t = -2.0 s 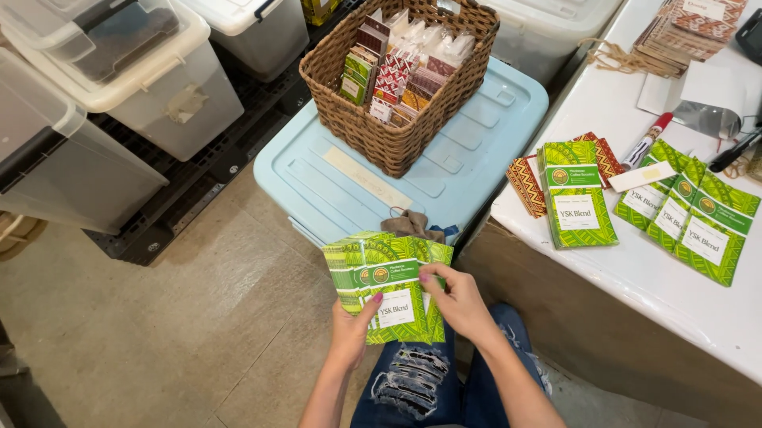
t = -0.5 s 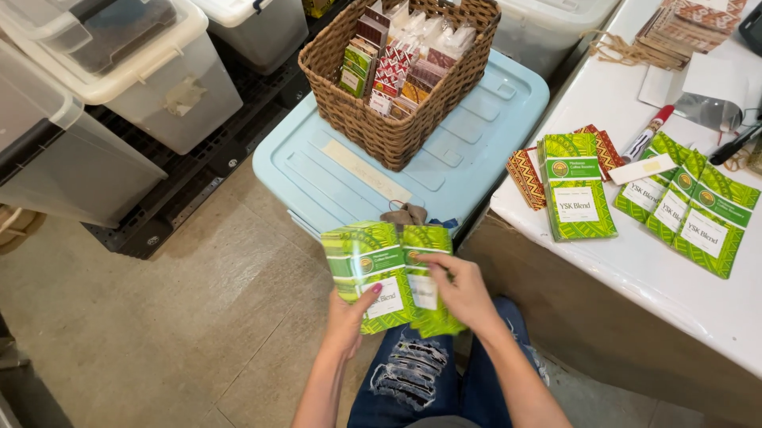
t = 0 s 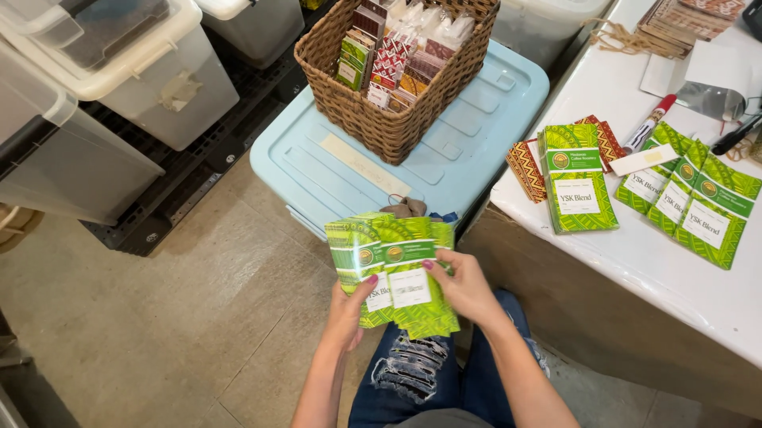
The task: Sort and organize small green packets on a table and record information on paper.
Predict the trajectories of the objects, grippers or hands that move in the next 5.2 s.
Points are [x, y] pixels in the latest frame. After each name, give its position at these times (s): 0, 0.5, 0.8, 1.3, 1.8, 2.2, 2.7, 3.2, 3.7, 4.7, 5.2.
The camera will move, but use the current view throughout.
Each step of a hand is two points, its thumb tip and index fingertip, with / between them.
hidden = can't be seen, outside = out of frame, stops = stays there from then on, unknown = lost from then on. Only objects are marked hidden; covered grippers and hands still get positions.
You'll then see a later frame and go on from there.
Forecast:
stack of green packets: [360, 269] [381, 273] [381, 275] [370, 273] [365, 269] [375, 273] [360, 270] [375, 267] [361, 267] [405, 209] [724, 127]
stack of green packets: [423, 283] [437, 288] [439, 289] [451, 275] [426, 282] [438, 283] [446, 272] [439, 287] [436, 277] [566, 268] [736, 247]
left hand: [378, 280]/[378, 263] [391, 285]/[390, 269] [383, 286]/[382, 268] [367, 284]/[366, 266] [385, 285]/[382, 265] [379, 287]/[377, 270] [361, 282]/[359, 266] [380, 279]/[379, 261] [371, 278]/[366, 259] [427, 231]/[404, 207] [744, 175]/[700, 150]
right hand: [421, 264]/[410, 264] [407, 272]/[421, 277] [415, 267]/[424, 280] [461, 261]/[446, 229] [425, 263]/[416, 270] [421, 263]/[411, 268] [452, 253]/[465, 204] [415, 267]/[426, 275] [437, 263]/[440, 272] [589, 273]/[729, 245] outside

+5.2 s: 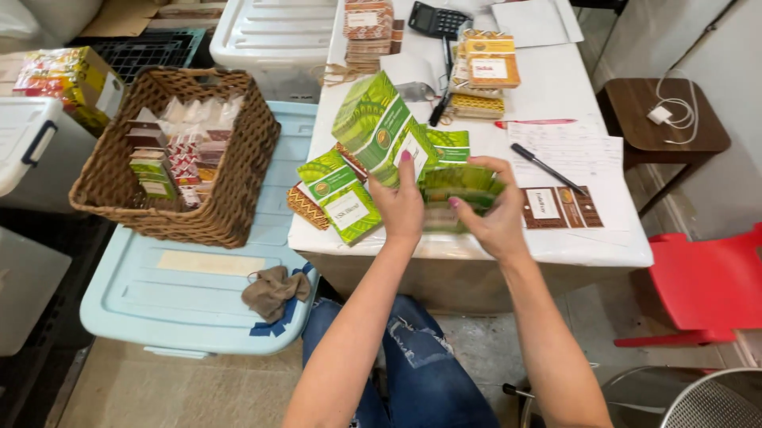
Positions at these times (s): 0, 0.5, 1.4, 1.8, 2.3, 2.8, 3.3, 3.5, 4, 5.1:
stack of green packets: [383, 128] [395, 139] [407, 152] [370, 151] [326, 261] [219, 377] [212, 383] [209, 376] [238, 359] [226, 366]
stack of green packets: [458, 196] [460, 204] [465, 212] [509, 183] [472, 178] [479, 182] stops
left hand: [411, 154]/[388, 147] [429, 156]/[391, 151] [438, 158]/[393, 167] [399, 176]/[377, 168] [354, 277]/[330, 260] [241, 385]/[222, 378] [225, 388]/[211, 386] [224, 374]/[211, 371] [241, 374]/[241, 357] [239, 374]/[233, 358]
right hand: [452, 202]/[477, 157] [472, 170]/[493, 146] [465, 191]/[466, 195] [506, 196]/[517, 179] [473, 182]/[491, 159] [312, 266]/[310, 258] [280, 299]/[285, 301] [276, 304]/[283, 289] [255, 333]/[257, 340] [242, 354]/[257, 336]

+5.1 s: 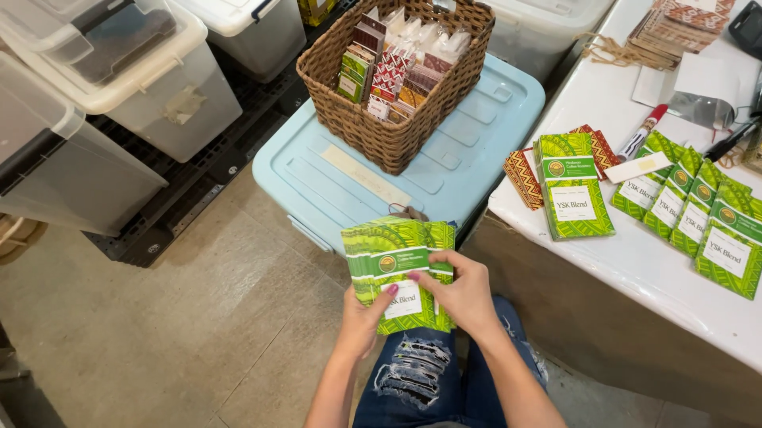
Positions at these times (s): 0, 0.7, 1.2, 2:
stack of green packets: [387, 275] [384, 280] [368, 276] [368, 268]
left hand: [397, 289]/[393, 271] [390, 292]/[387, 276] [372, 283]/[366, 271] [367, 281]/[364, 263]
right hand: [411, 274]/[425, 265] [410, 271]/[422, 278] [453, 270]/[427, 255] [469, 260]/[457, 245]

